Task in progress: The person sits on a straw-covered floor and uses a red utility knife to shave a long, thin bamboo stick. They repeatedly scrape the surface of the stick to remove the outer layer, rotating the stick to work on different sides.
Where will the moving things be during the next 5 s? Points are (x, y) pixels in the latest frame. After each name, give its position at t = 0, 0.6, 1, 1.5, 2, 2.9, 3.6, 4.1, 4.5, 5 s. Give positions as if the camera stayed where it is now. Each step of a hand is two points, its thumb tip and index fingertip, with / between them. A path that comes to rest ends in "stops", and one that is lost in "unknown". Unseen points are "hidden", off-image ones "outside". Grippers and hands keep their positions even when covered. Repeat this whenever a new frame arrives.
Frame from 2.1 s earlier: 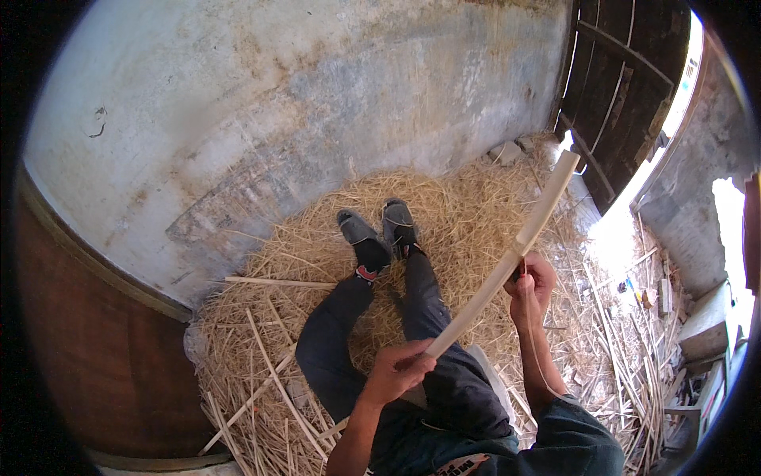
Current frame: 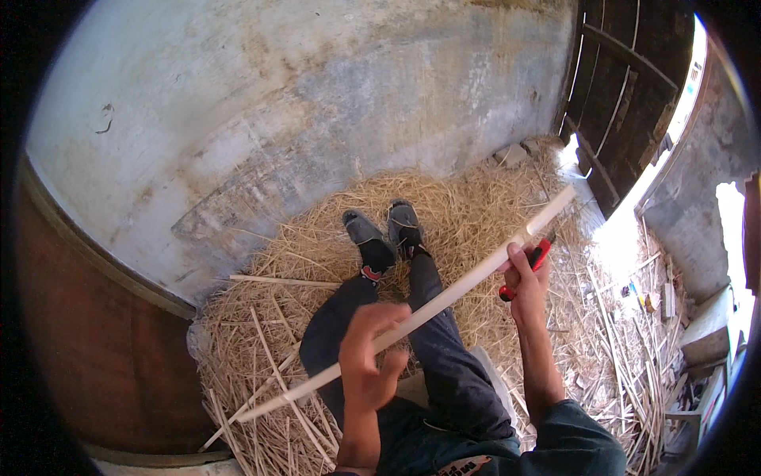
long thin bamboo stick: (422, 315) (381, 224) (347, 246) (327, 186) (264, 182) (521, 180) (483, 169) (500, 169) stops
red utility knife: (530, 264) (536, 294) (522, 300) (503, 313) (476, 338) (535, 242) (464, 321) (451, 334) (450, 333) (447, 326)
left hand: (407, 360)/(399, 308) outside outside/(564, 475) (451, 278)/(434, 250) (343, 222)/(346, 204) (441, 346)/(435, 334) (442, 338)/(421, 339) (451, 338)/(422, 339) (444, 336)/(424, 336) (436, 332)/(420, 332)
right hand: (516, 245)/(515, 255) (539, 268)/(534, 275) (528, 276)/(523, 281) (509, 282)/(503, 285) (455, 341)/(446, 344) (503, 227)/(506, 217) (455, 331)/(457, 307) (446, 345)/(447, 320) (447, 344)/(448, 321) (447, 335)/(450, 314)

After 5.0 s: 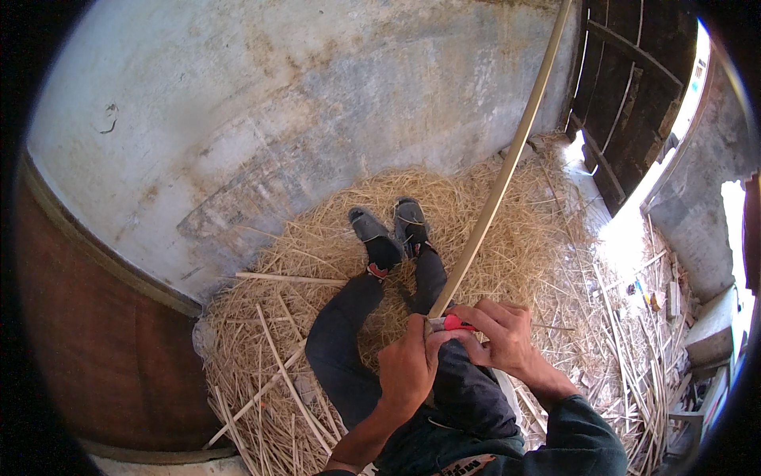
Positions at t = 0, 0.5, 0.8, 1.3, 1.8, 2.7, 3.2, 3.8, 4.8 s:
long thin bamboo stick: (510, 164) (524, 185) (492, 173) (506, 174) (508, 174) (511, 204) (518, 204) (494, 229) (469, 174)
red utility knife: (455, 322) (537, 248) (466, 322) (459, 326) (458, 325) (506, 260) (530, 236) (569, 128) (444, 325)
left hand: (443, 328)/(427, 328) (448, 346)/(426, 346) (452, 334)/(426, 333) (460, 332)/(431, 333) (452, 337)/(424, 338) (431, 359)/(417, 368) (414, 372)/(401, 379) (390, 383)/(380, 388) (448, 331)/(431, 330)
right hand: (455, 332)/(458, 311) (526, 254)/(529, 245) (460, 330)/(461, 312) (453, 335)/(455, 315) (452, 333)/(455, 315) (496, 265)/(500, 253) (520, 243)/(526, 232) (567, 130)/(568, 131) (442, 335)/(441, 315)

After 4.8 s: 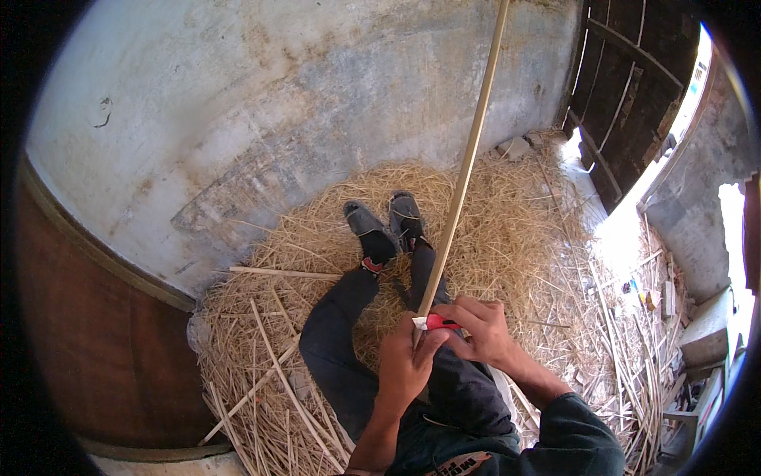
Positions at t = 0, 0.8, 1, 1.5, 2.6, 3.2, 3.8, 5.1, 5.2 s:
long thin bamboo stick: (466, 169) (492, 175) (494, 198) (490, 221) (479, 171) (476, 167) (488, 166) stops
red utility knife: (439, 322) (484, 255) (502, 232) (531, 209) (462, 309) (438, 323) (443, 320) stops
left hand: (443, 329)/(426, 327) (433, 343)/(417, 350) (431, 361)/(416, 369) (408, 374)/(403, 389) (448, 346)/(439, 339) (456, 331)/(437, 326) (456, 326)/(440, 327) (454, 334)/(437, 336) (454, 332)/(435, 333)
right hand: (437, 332)/(436, 312) (470, 267)/(475, 253) (496, 232)/(499, 223) (525, 208)/(523, 203) (459, 310)/(463, 292) (445, 333)/(438, 312) (451, 327)/(445, 310) (446, 331)/(447, 314) (446, 332)/(445, 313)

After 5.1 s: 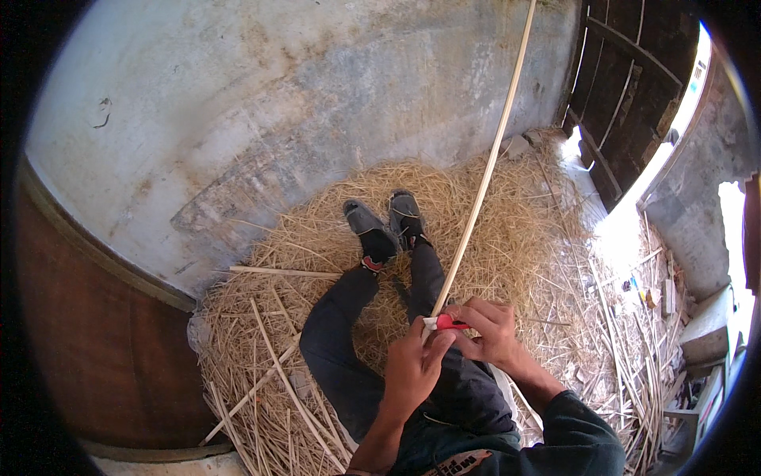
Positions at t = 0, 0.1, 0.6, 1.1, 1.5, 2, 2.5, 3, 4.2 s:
long thin bamboo stick: (491, 164) (486, 164) (489, 167) (492, 189) (495, 227) (460, 197) (466, 171) (505, 173) (462, 172)
red utility knife: (447, 322) (446, 322) (446, 315) (491, 239) (543, 165) (536, 246) (515, 252) (486, 295) (450, 319)
left hand: (454, 332)/(437, 334) (454, 330)/(435, 331) (443, 328)/(429, 328) (437, 352)/(425, 360) (421, 379)/(413, 382) (393, 362)/(395, 376) (415, 340)/(425, 360) (423, 328)/(443, 358) (448, 331)/(441, 335)
right hand: (446, 329)/(447, 312) (446, 329)/(445, 311) (445, 322)/(447, 306) (482, 244)/(485, 233) (539, 166)/(541, 168) (535, 258)/(536, 254) (508, 257)/(507, 249) (461, 297)/(454, 287) (450, 329)/(448, 306)

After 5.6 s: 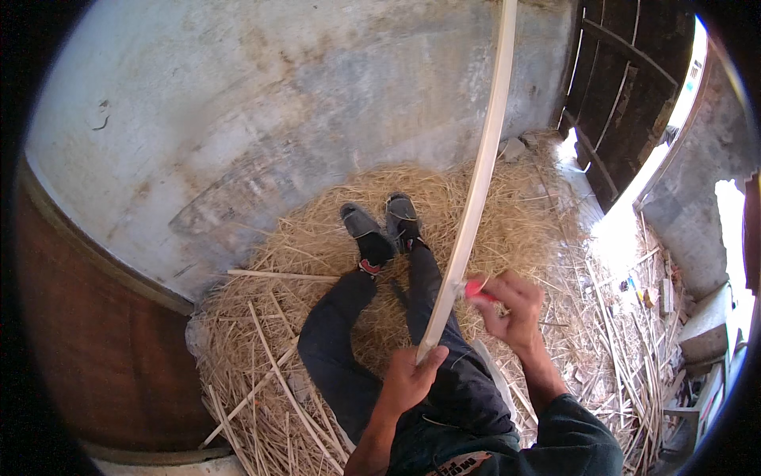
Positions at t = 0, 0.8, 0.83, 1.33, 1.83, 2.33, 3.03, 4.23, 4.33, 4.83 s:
long thin bamboo stick: (482, 178) (483, 176) (487, 176) (511, 207) (464, 166) (461, 168) (479, 161) (459, 223) (455, 223) (420, 167)
red utility knife: (478, 289) (484, 262) (490, 253) (527, 241) (509, 241) (458, 308) (441, 320) (489, 142) (484, 144) (412, 294)
left hand: (441, 348)/(433, 370) (434, 359)/(425, 383) (434, 362)/(425, 386) (428, 379)/(424, 395) (414, 345)/(420, 359) (436, 335)/(430, 335) (439, 335)/(431, 329) (411, 391)/(409, 390) (402, 390)/(404, 395) (393, 341)/(391, 347)
right hand: (468, 302)/(473, 282) (480, 266)/(486, 249) (486, 258)/(492, 241) (524, 235)/(530, 232) (511, 245)/(518, 235) (454, 317)/(458, 295) (443, 330)/(445, 307) (482, 146)/(484, 143) (480, 145)/(484, 144) (411, 301)/(412, 285)

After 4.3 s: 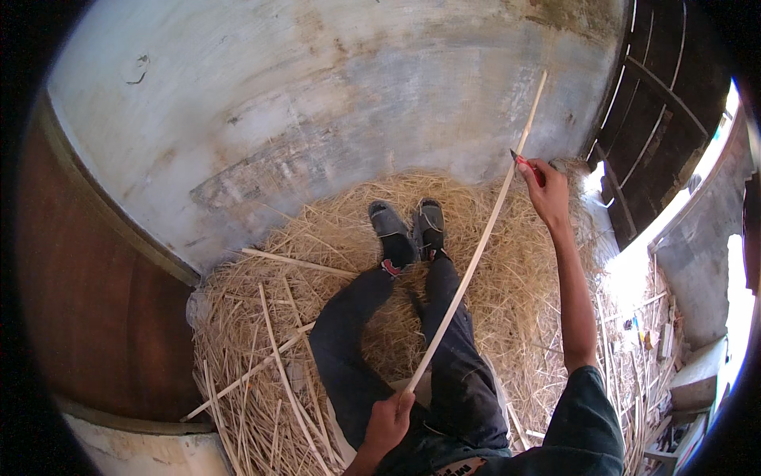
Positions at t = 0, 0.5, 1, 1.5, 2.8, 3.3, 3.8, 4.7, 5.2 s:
long thin bamboo stick: (485, 238) (464, 179) (469, 166) (481, 166) (468, 226) (441, 244) (434, 240) (500, 200) (428, 240)
red utility knife: (524, 165) (440, 302) (433, 321) (437, 324) (497, 210) (492, 153) (488, 158) (505, 229) (524, 199)
left hand: (409, 395)/(409, 401) (413, 346)/(408, 352) (431, 331)/(418, 330) (432, 332)/(416, 337) (403, 379)/(393, 390) (381, 404)/(374, 417) (358, 401)/(356, 412) (412, 338)/(408, 339) (379, 360)/(382, 389)
right hand: (521, 166)/(524, 165) (438, 309)/(441, 294) (432, 333)/(434, 313) (438, 332)/(439, 314) (487, 215)/(492, 206) (485, 151)/(492, 149) (480, 158)/(488, 154) (495, 235)/(510, 217) (528, 197)/(532, 194)

